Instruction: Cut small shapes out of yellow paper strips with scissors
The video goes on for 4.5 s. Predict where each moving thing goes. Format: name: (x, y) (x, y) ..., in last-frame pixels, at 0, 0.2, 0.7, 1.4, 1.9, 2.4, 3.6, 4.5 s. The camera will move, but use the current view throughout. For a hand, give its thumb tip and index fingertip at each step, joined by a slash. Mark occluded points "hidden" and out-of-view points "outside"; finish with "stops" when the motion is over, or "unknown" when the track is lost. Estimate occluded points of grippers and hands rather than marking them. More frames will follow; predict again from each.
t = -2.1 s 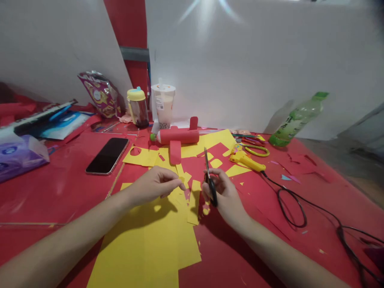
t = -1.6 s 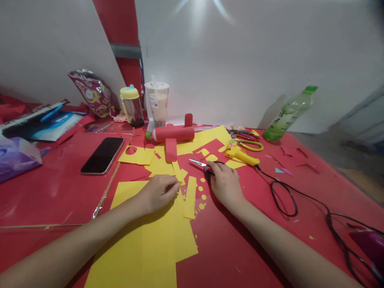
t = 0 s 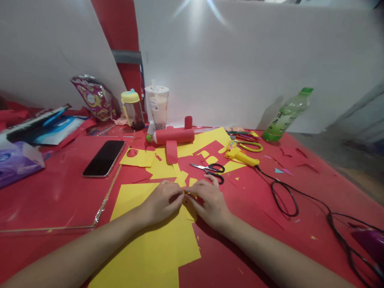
left hand: (182, 193)/(180, 203) (182, 193)/(181, 203) (183, 192)/(185, 196) (182, 192)/(183, 196) (182, 194)/(182, 199) (184, 195)/(184, 198) (181, 194)/(184, 198) (184, 193)/(185, 193)

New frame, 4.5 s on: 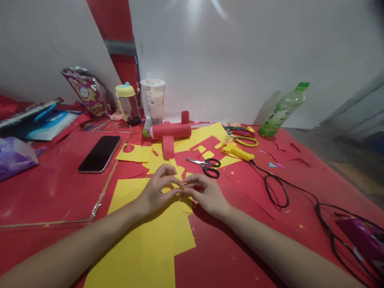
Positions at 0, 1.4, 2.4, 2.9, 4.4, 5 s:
yellow paper strip: (179, 171) (179, 171) (177, 168) (167, 156) (176, 167) (175, 162)
small yellow paper cutout: (182, 188) (175, 177) (164, 167) (167, 167) (174, 169) (174, 169)
left hand: (180, 187)/(181, 187) (173, 175)/(174, 179) (164, 167)/(165, 173) (167, 168)/(168, 171) (173, 170)/(174, 167) (173, 173)/(174, 168)
right hand: (184, 190)/(184, 184) (191, 178)/(195, 180) (183, 170)/(179, 169) (181, 156)/(178, 159) (177, 168)/(178, 172) (177, 169)/(180, 172)

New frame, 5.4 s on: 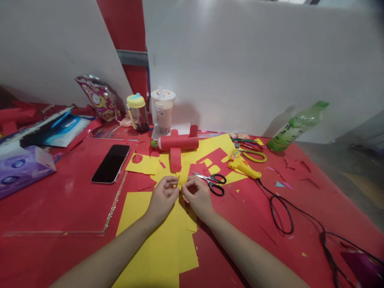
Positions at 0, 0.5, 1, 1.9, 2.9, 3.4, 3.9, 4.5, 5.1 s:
black-handled scissors: (211, 180) (211, 180) (211, 180) (211, 180) (211, 180) (211, 180) (211, 180) (208, 181) (195, 199)
yellow paper strip: (182, 181) (182, 180) (185, 175) (188, 175) (187, 175) (185, 176) (179, 181) (167, 176) (163, 165)
small yellow paper cutout: (179, 187) (180, 187) (180, 185) (181, 185) (180, 186) (180, 187) (176, 192) (170, 187) (171, 180)
left hand: (180, 189)/(177, 182) (180, 188)/(176, 183) (180, 187)/(171, 175) (183, 187)/(184, 191) (182, 186)/(183, 192) (181, 188)/(179, 199) (175, 196)/(167, 203) (171, 186)/(165, 197) (168, 178)/(164, 190)
right hand: (185, 186)/(186, 190) (184, 187)/(185, 191) (182, 186)/(183, 187) (183, 183)/(187, 190) (182, 184)/(182, 188) (181, 186)/(183, 191) (179, 189)/(183, 195) (218, 187)/(211, 181) (192, 201)/(200, 201)

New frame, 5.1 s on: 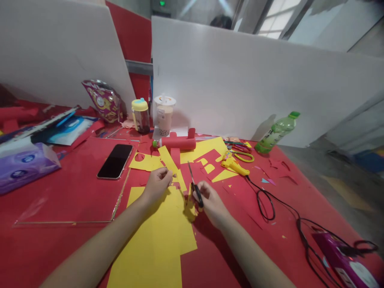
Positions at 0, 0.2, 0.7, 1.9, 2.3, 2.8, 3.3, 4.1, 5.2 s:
black-handled scissors: (195, 188) (189, 193) (202, 189) (205, 191) (192, 196) (193, 197) (193, 197) (189, 200) (195, 194)
yellow paper strip: (168, 160) (170, 154) (186, 167) (192, 168) (195, 168) (199, 172) (197, 172) (196, 176) (197, 180)
small yellow paper cutout: (174, 174) (176, 168) (185, 182) (184, 177) (185, 176) (187, 180) (187, 180) (183, 179) (183, 195)
left hand: (171, 172)/(167, 182) (174, 166)/(170, 177) (182, 181)/(174, 188) (189, 178)/(183, 188) (185, 177)/(179, 184) (188, 180)/(181, 188) (187, 180)/(180, 189) (184, 182)/(175, 189) (180, 198)/(173, 203)
right hand: (192, 190)/(199, 192) (183, 200)/(188, 198) (195, 193)/(202, 191) (195, 189)/(207, 189) (188, 199)/(195, 199) (192, 198)/(194, 199) (190, 198)/(194, 200) (183, 203)/(191, 202) (187, 198)/(198, 197)

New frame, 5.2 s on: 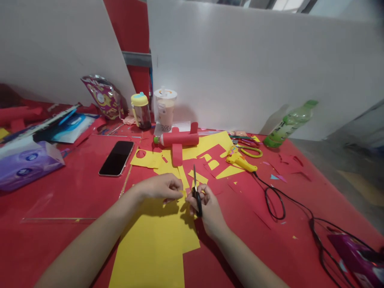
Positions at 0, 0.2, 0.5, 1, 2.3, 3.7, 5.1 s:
small yellow paper cutout: (184, 194) (186, 199) (186, 200) (194, 191) (188, 177) (189, 179) (188, 180)
left hand: (181, 197)/(173, 202) (181, 203)/(174, 208) (179, 203)/(174, 207) (190, 196)/(183, 200) (187, 179)/(179, 187) (189, 180)/(183, 189) (188, 184)/(179, 188)
right hand: (188, 197)/(200, 196) (185, 202)/(198, 196) (184, 203)/(198, 196) (195, 192)/(208, 190) (196, 202)/(195, 200) (198, 200)/(196, 202) (200, 204)/(193, 206)

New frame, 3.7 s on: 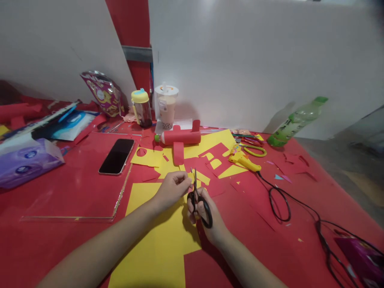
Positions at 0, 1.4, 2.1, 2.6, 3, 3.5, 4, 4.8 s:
small yellow paper cutout: (191, 178) (190, 180) (190, 180) (188, 181) (186, 181) (184, 180) (186, 186) (188, 202)
left hand: (191, 180)/(185, 189) (189, 184)/(180, 188) (190, 184)/(179, 188) (186, 184)/(177, 189) (185, 184)/(177, 190) (183, 186)/(174, 190) (182, 191)/(175, 195) (185, 205)/(176, 206)
right hand: (201, 201)/(198, 202) (203, 205)/(195, 206) (201, 204)/(195, 206) (200, 206)/(195, 206) (197, 206)/(195, 205) (195, 208)/(196, 205) (205, 204)/(199, 202) (190, 202)/(203, 196)

